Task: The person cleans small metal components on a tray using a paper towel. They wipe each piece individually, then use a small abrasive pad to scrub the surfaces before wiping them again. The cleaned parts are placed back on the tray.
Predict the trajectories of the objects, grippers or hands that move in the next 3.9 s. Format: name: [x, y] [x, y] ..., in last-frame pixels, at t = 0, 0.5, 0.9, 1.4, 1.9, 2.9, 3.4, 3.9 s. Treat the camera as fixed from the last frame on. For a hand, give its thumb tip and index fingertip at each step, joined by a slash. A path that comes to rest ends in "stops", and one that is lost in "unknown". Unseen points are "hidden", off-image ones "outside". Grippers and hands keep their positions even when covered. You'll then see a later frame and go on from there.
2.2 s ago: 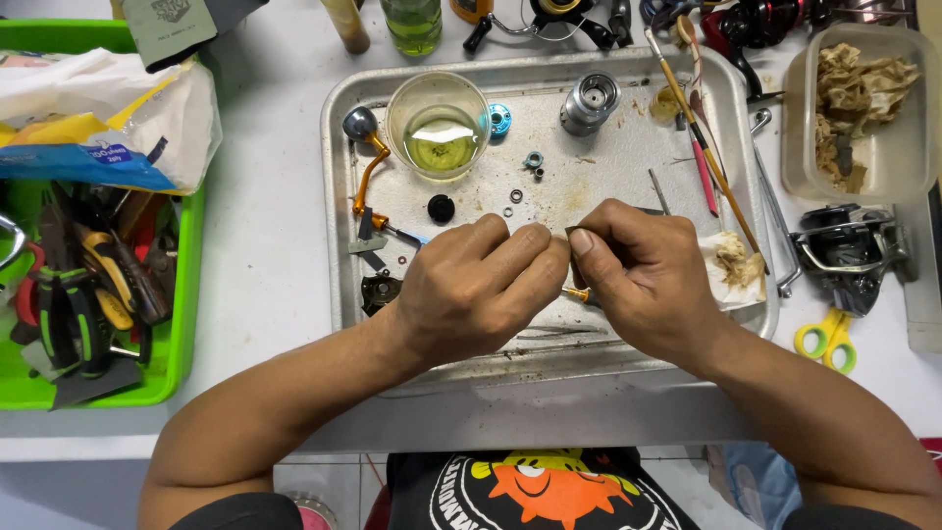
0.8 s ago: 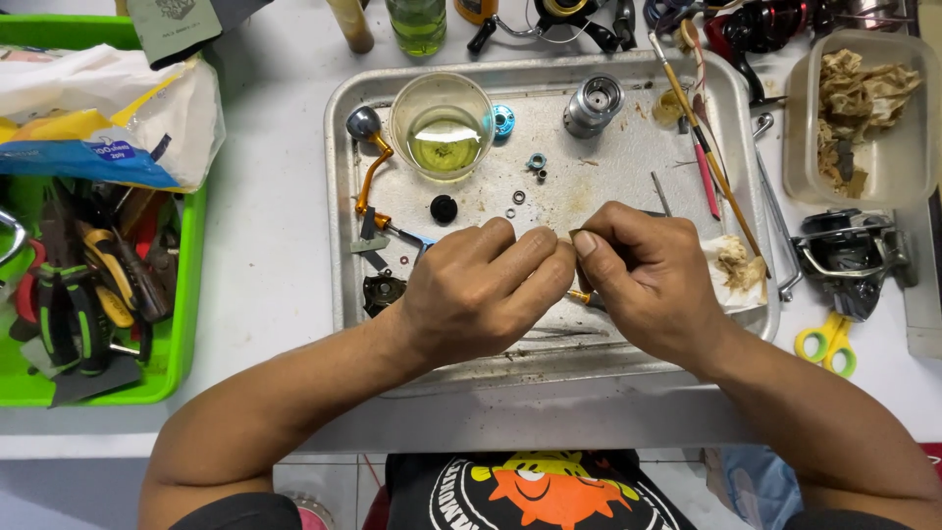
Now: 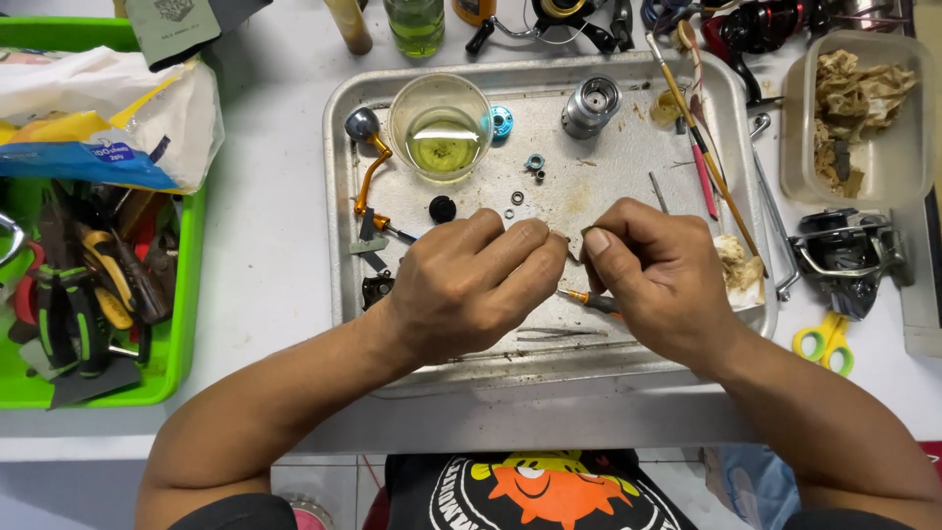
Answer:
small abrasive pad: [586, 236] [571, 236] [572, 238] [575, 233] [569, 239] [578, 232] [653, 184] hidden
left hand: [547, 238]/[549, 249] [556, 240]/[549, 258] [555, 241]/[547, 256] [554, 240]/[551, 254] [548, 238]/[546, 246] [562, 239]/[559, 243] [506, 226]/[497, 228] [476, 317]/[468, 307]
right hand: [590, 235]/[598, 272] [575, 235]/[588, 271] [575, 238]/[587, 275] [580, 231]/[586, 263] [575, 241]/[584, 269] [580, 245]/[585, 261] [649, 198]/[667, 195] [682, 214]/[680, 211]

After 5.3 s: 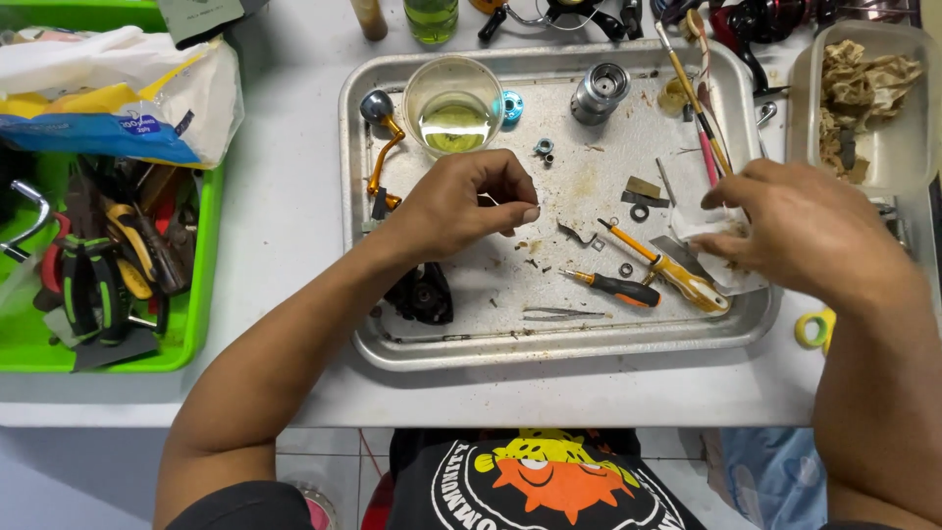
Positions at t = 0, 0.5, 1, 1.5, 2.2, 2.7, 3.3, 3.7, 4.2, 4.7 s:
stained white paper towel: [712, 241] [678, 240] [600, 211] [595, 206] [574, 209] [588, 188] [589, 210] [583, 216] [639, 221] [706, 240]
tiny metal component: hidden [581, 221] hidden hidden hidden [571, 172] [575, 191] [575, 190] [576, 189] [581, 201]
left hand: [538, 214]/[529, 209] [572, 218]/[572, 168] [595, 259]/[581, 197] [578, 216]/[567, 204] [553, 203]/[549, 183] [567, 185]/[568, 155] [572, 199]/[572, 189] [566, 193]/[565, 181] [565, 194]/[562, 201] [571, 205]/[566, 210]
right hand: [693, 252]/[709, 206] [673, 229]/[678, 198] [614, 189]/[614, 192] [586, 204]/[600, 194] [568, 208]/[588, 206] [601, 175]/[609, 161] [590, 183]/[596, 171] [584, 194]/[590, 183] [627, 189]/[616, 192] [650, 192]/[672, 180]

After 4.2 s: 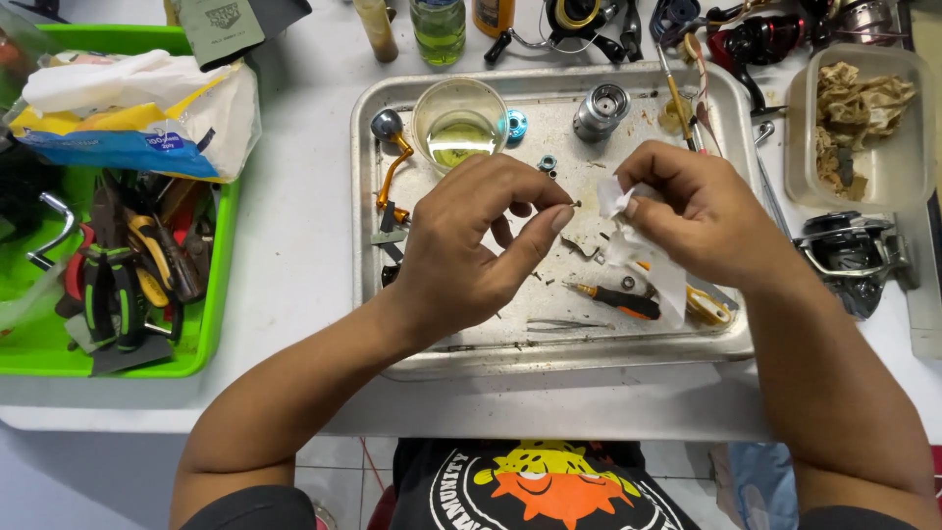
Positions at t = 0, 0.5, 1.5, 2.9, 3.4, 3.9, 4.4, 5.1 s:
small abrasive pad: [641, 200] [641, 200] [588, 219] [615, 165] [576, 214] [578, 225] [578, 233] [599, 219]
stained white paper towel: [637, 236] [704, 255] hidden [729, 243] stops
tiny metal component: [575, 205] [580, 216] [581, 226] hidden [570, 215] hidden hidden [576, 237]
left hand: [565, 209]/[563, 216] [571, 220]/[567, 224] [576, 234]/[583, 235] [487, 147]/[492, 156] [560, 220]/[568, 228] [567, 237]/[571, 244] [571, 248]/[576, 254] [563, 236]/[564, 246]
right hand: [628, 204]/[617, 207] [651, 208]/[673, 196] [584, 234]/[589, 221] [621, 180]/[618, 153] [585, 211]/[588, 215] [587, 231]/[600, 220] [585, 240]/[599, 226] [606, 226]/[625, 213]

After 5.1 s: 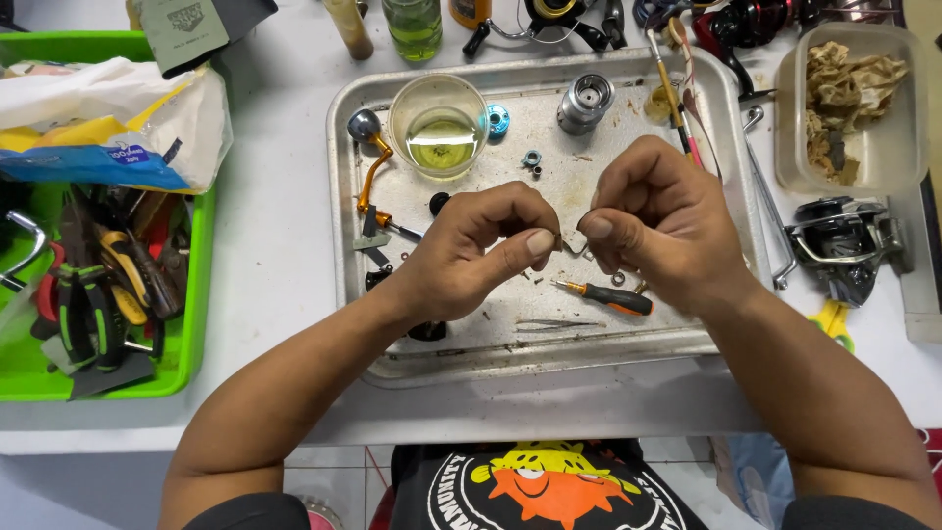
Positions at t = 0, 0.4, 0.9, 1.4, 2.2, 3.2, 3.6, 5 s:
small abrasive pad: [584, 218] [564, 228] [568, 215] [570, 206] [566, 208] hidden hidden hidden
left hand: [546, 237]/[549, 246] [557, 246]/[559, 249] [561, 240]/[564, 242] [568, 243]/[568, 248] [554, 227]/[564, 230] [555, 228]/[564, 231] [553, 226]/[562, 233] [551, 218]/[556, 222]
right hand: [591, 225]/[611, 209] [569, 241]/[594, 220] [566, 231]/[594, 217] [565, 218]/[591, 222] [561, 207]/[562, 238] [561, 199]/[558, 236] stops

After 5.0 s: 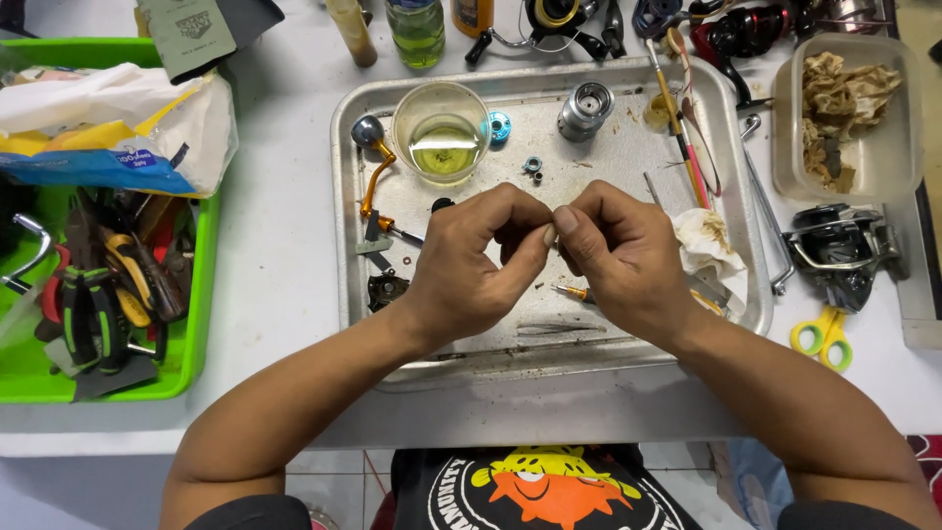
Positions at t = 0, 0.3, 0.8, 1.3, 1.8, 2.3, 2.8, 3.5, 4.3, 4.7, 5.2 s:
left hand: [551, 226]/[556, 229] [560, 233]/[566, 236] [559, 231]/[562, 231] [557, 231]/[560, 231] [559, 234]/[559, 234] [559, 238]/[560, 238] [554, 234]/[554, 234] [553, 233]/[560, 238] [555, 237]/[563, 249] [548, 231]/[560, 242] [548, 227]/[560, 242]

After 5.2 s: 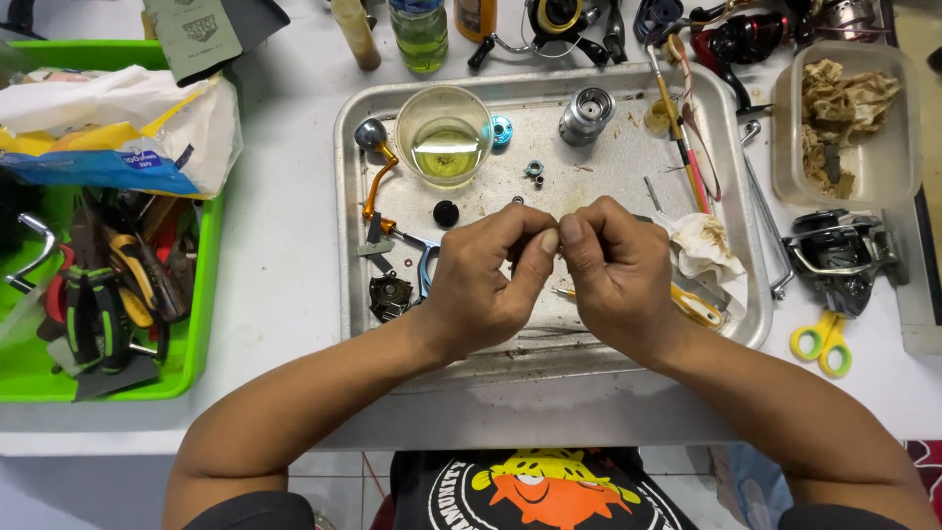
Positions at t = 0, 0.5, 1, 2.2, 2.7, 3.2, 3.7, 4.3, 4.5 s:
small abrasive pad: hidden [586, 186] [588, 222] hidden [577, 209] [568, 219] hidden hidden hidden
left hand: [549, 230]/[561, 245] [556, 243]/[571, 254] [545, 229]/[565, 239] [550, 236]/[562, 246] [561, 248]/[574, 252] [553, 237]/[566, 242] stops
right hand: [573, 214]/[568, 256] [597, 172]/[589, 227] [601, 216]/[593, 246] [571, 216]/[584, 255] [591, 200]/[592, 237] [571, 212]/[583, 245] [567, 213]/[581, 250] [564, 217]/[580, 249] [568, 210]/[579, 246]

